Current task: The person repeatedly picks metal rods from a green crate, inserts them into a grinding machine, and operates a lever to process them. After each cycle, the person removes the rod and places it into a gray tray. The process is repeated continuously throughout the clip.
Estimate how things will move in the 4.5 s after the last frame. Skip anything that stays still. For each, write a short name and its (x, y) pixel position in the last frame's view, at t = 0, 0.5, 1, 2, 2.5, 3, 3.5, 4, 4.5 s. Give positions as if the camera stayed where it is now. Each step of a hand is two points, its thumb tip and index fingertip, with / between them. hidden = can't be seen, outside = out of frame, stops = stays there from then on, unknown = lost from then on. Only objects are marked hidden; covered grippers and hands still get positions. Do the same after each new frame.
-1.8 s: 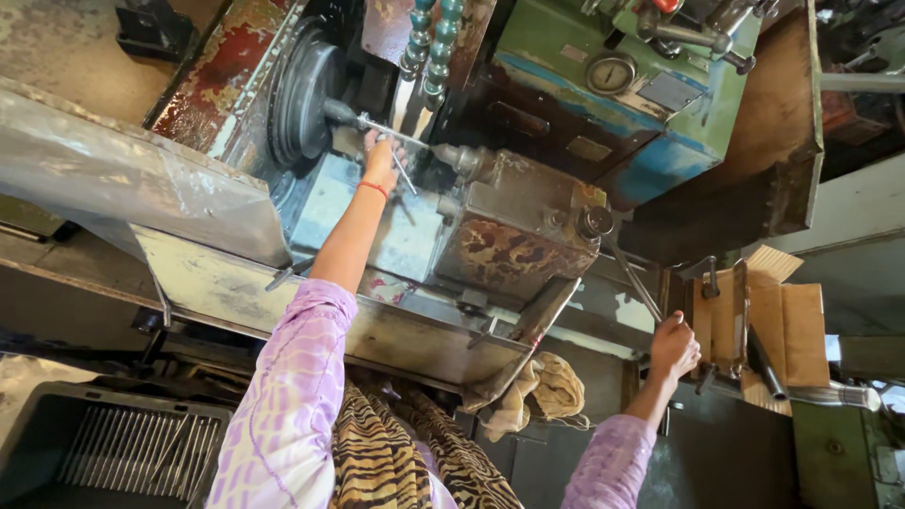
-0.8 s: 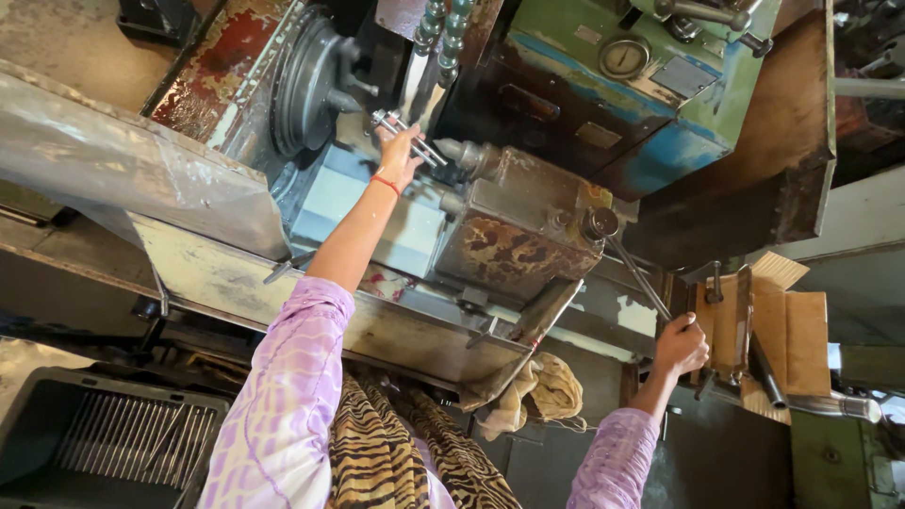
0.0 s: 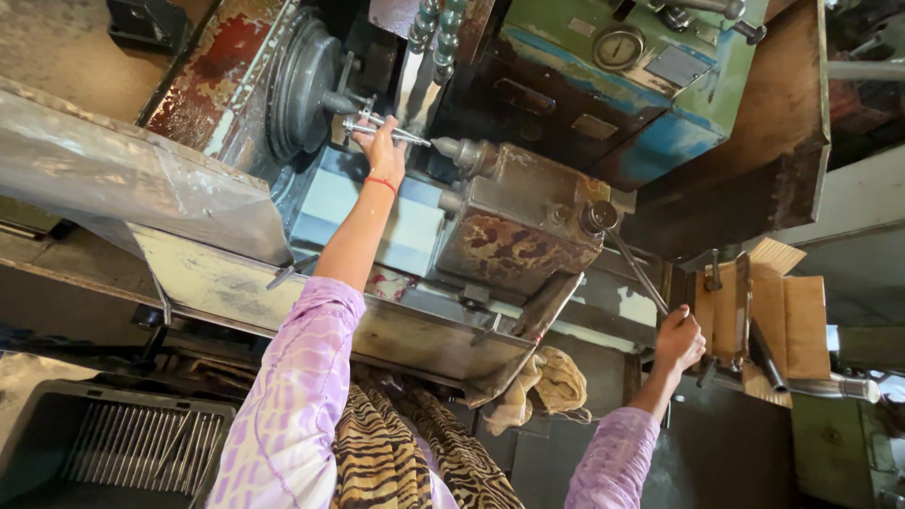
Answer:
steel rod: (379, 134) (376, 131) (382, 141) (178, 375) (101, 469) (78, 471) (157, 456) stops
ring clamp with pin: (349, 126) (349, 123) (347, 126) (171, 381) (83, 484) (56, 488) (190, 398) (292, 431) (272, 451)
left hand: (394, 109)/(361, 104) (390, 105)/(358, 100) (382, 99)/(358, 97) (199, 369)/(182, 381) (108, 449)/(102, 485) (76, 447)/(87, 474) (155, 460)/(146, 438) (178, 479)/(187, 469) outside
right hand: (686, 300)/(679, 315) (680, 304)/(674, 322) (672, 356)/(673, 363) (315, 388)/(318, 378) (142, 446)/(148, 460) (97, 476)/(105, 459) (229, 417)/(236, 408) (319, 451)/(324, 440) (297, 466)/(303, 452)

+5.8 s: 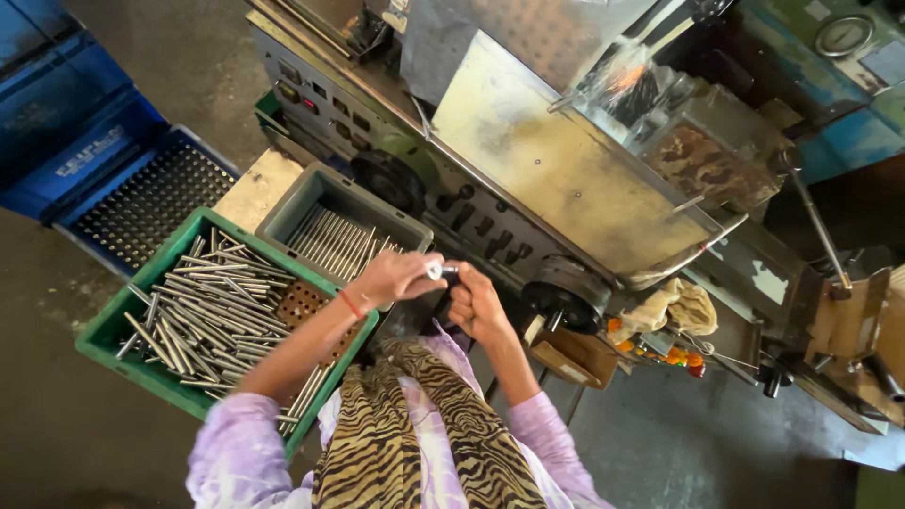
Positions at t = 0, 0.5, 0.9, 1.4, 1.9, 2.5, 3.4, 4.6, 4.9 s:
long metal lever handle: (819, 226) (819, 226) (819, 226) (819, 226) (819, 226) (819, 226) (819, 226) (802, 238) (800, 236)
steel rod: (417, 277) (417, 284) (439, 269) (440, 279) (434, 287) (408, 297) (500, 203) (616, 96) (615, 99)
ring clamp with pin: (434, 269) (444, 247) (456, 254) (465, 245) (460, 247) (415, 254) (515, 163) hidden hidden
left hand: (443, 280)/(438, 255) (461, 254)/(456, 251) (477, 267)/(469, 254) (479, 259)/(479, 249) (478, 254)/(471, 253) (413, 247)/(409, 259) (525, 163)/(520, 160) (634, 55)/(623, 58) (638, 50)/(626, 56)
right hand: (467, 266)/(451, 271) (470, 269)/(481, 267) (490, 277)/(491, 271) (496, 293)/(509, 302) (496, 269)/(509, 293) (462, 297)/(482, 313) (653, 221)/(658, 235) (846, 261)/(829, 285) (845, 263)/(827, 286)

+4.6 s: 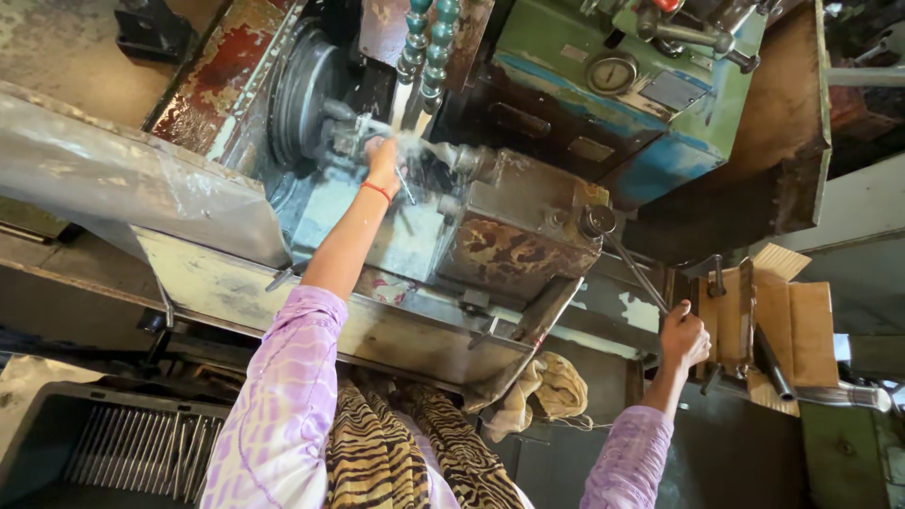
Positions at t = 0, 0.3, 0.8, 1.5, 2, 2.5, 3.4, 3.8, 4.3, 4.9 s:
long metal lever handle: (641, 279) (639, 276) (639, 277) (639, 277) (639, 277) (641, 279) (639, 279) (638, 282) (653, 296) (641, 297)
steel rod: (400, 137) (401, 137) (401, 137) (404, 155) (412, 143) (398, 159) (383, 147) (381, 147) (380, 146) (344, 264)
steel rod: (400, 177) (401, 179) (402, 178) (409, 169) (423, 139) (410, 156) (400, 140) stops
ring clamp with pin: hidden hidden hidden (384, 125) (398, 113) (382, 135) (370, 123) (366, 122) stops
ring clamp with pin: (363, 124) (365, 124) (366, 126) (380, 125) (385, 113) (371, 133) (351, 134) (347, 136) (348, 134) (335, 234)
left hand: (401, 127)/(391, 134) (404, 122)/(395, 129) (400, 125)/(392, 115) (413, 126)/(398, 121) (427, 127)/(402, 106) (410, 136)/(389, 122) (384, 118)/(365, 105) (384, 115)/(363, 104) (384, 114)/(363, 105) (361, 236)/(357, 252)
right hand: (687, 295)/(682, 317) (687, 296)/(681, 318) (689, 298)/(679, 319) (691, 299)/(683, 316) (692, 300)/(685, 316) (692, 300)/(685, 318) (687, 305)/(680, 320) (679, 311)/(674, 326) (668, 332)/(703, 331) (556, 424)/(547, 430)

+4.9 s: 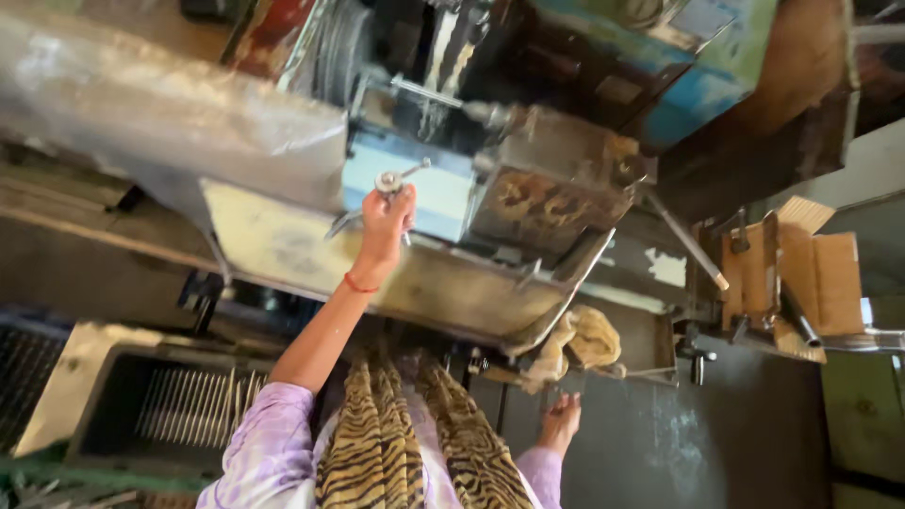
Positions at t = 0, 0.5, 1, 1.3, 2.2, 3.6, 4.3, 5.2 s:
steel rod: (396, 212) (255, 332) (201, 408) (156, 431) (212, 435) (164, 455) (222, 419) hidden
ring clamp with pin: (387, 182) (243, 316) (189, 383) (148, 428) (203, 415) (174, 441) (193, 397) (301, 389)
short metal tube tool: (532, 271) (506, 251) (231, 405) (231, 423) (242, 449) (467, 257) stops
left hand: (411, 184)/(407, 200) (232, 305)/(253, 305) (191, 381)/(196, 362) (139, 404)/(138, 398) (209, 410)/(211, 399) (180, 426)/(188, 447) (230, 401)/(229, 406) outside
right hand: (592, 371)/(583, 377) (508, 226)/(524, 241) (232, 390)/(245, 384) (235, 406)/(249, 399) (234, 417)/(253, 418) (239, 402)/(243, 416) (227, 399)/(234, 385) (323, 397)/(330, 384)

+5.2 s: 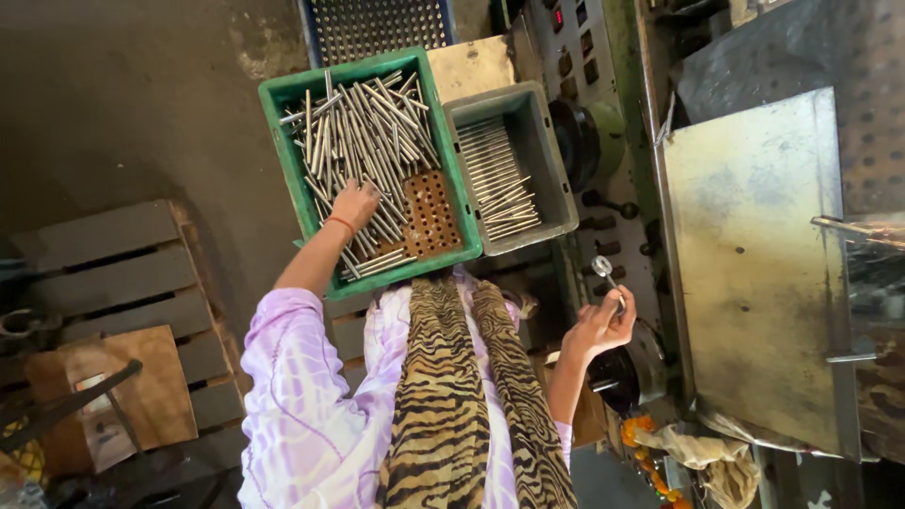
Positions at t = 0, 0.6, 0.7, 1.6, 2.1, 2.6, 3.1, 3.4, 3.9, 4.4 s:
steel rod: (362, 195) (455, 223) (533, 242) (566, 271) (597, 277) (592, 302) (612, 312) (660, 309) (864, 308) (889, 264)
ring clamp with pin: (602, 266) (572, 247) (566, 239) (582, 274) (616, 276) (644, 294) (675, 303) (720, 302) outside outside
left hand: (378, 195)/(379, 192) (476, 198)/(486, 194) (535, 233)/(546, 211) (586, 297)/(594, 274) (629, 302)/(626, 287) (644, 317)/(642, 310) (679, 319)/(668, 310) (726, 317)/(714, 308) outside outside
right hand: (615, 291)/(617, 287) (588, 272)/(593, 264) (589, 265)/(588, 256) (613, 293)/(582, 298) (624, 315)/(626, 310) (620, 339)/(612, 347) (671, 355)/(665, 385) (723, 352)/(705, 376) outside outside

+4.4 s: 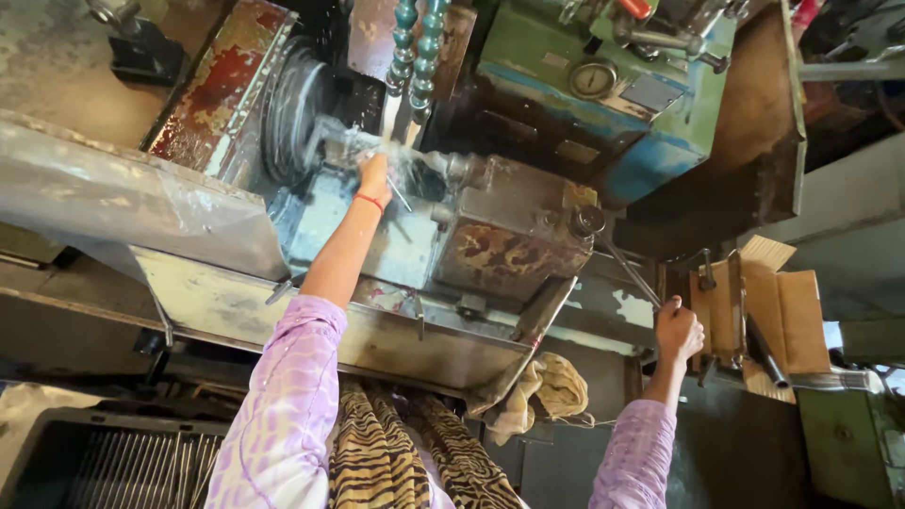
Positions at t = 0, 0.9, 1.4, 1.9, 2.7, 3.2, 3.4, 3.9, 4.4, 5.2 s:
long metal lever handle: (633, 274) (631, 271) (631, 271) (633, 271) (637, 283) (640, 288) (649, 292) (635, 290) stops
steel rod: (396, 151) (404, 151) (397, 156) (377, 154) (376, 149) (374, 149) (377, 155) (337, 257) (163, 421) outside
steel rod: (397, 192) (414, 154) (409, 155) (389, 149) (392, 145) (390, 147) (388, 145) (388, 145) (388, 145) hidden
ring clamp with pin: (353, 140) (374, 126) (368, 135) (342, 140) (342, 141) (342, 140) (344, 140) (343, 240) (171, 412) outside
ring clamp with pin: (401, 177) (392, 125) (382, 135) (355, 133) (357, 131) (356, 132) (353, 130) (353, 130) hidden hidden
left hand: (392, 142)/(383, 138) (410, 130)/(394, 118) (407, 137)/(385, 126) (383, 132)/(357, 122) (381, 125)/(354, 121) (381, 125)/(351, 119) (380, 123)/(358, 123) (371, 248)/(358, 255) (208, 391)/(201, 403) (61, 503)/outside
right hand: (675, 290)/(673, 309) (683, 292)/(676, 311) (684, 291)/(677, 311) (684, 292)/(676, 312) (669, 319)/(673, 330) (664, 322)/(679, 323) (657, 344)/(685, 337) (547, 426)/(535, 427) (285, 410)/(278, 415) (109, 504)/(104, 497)

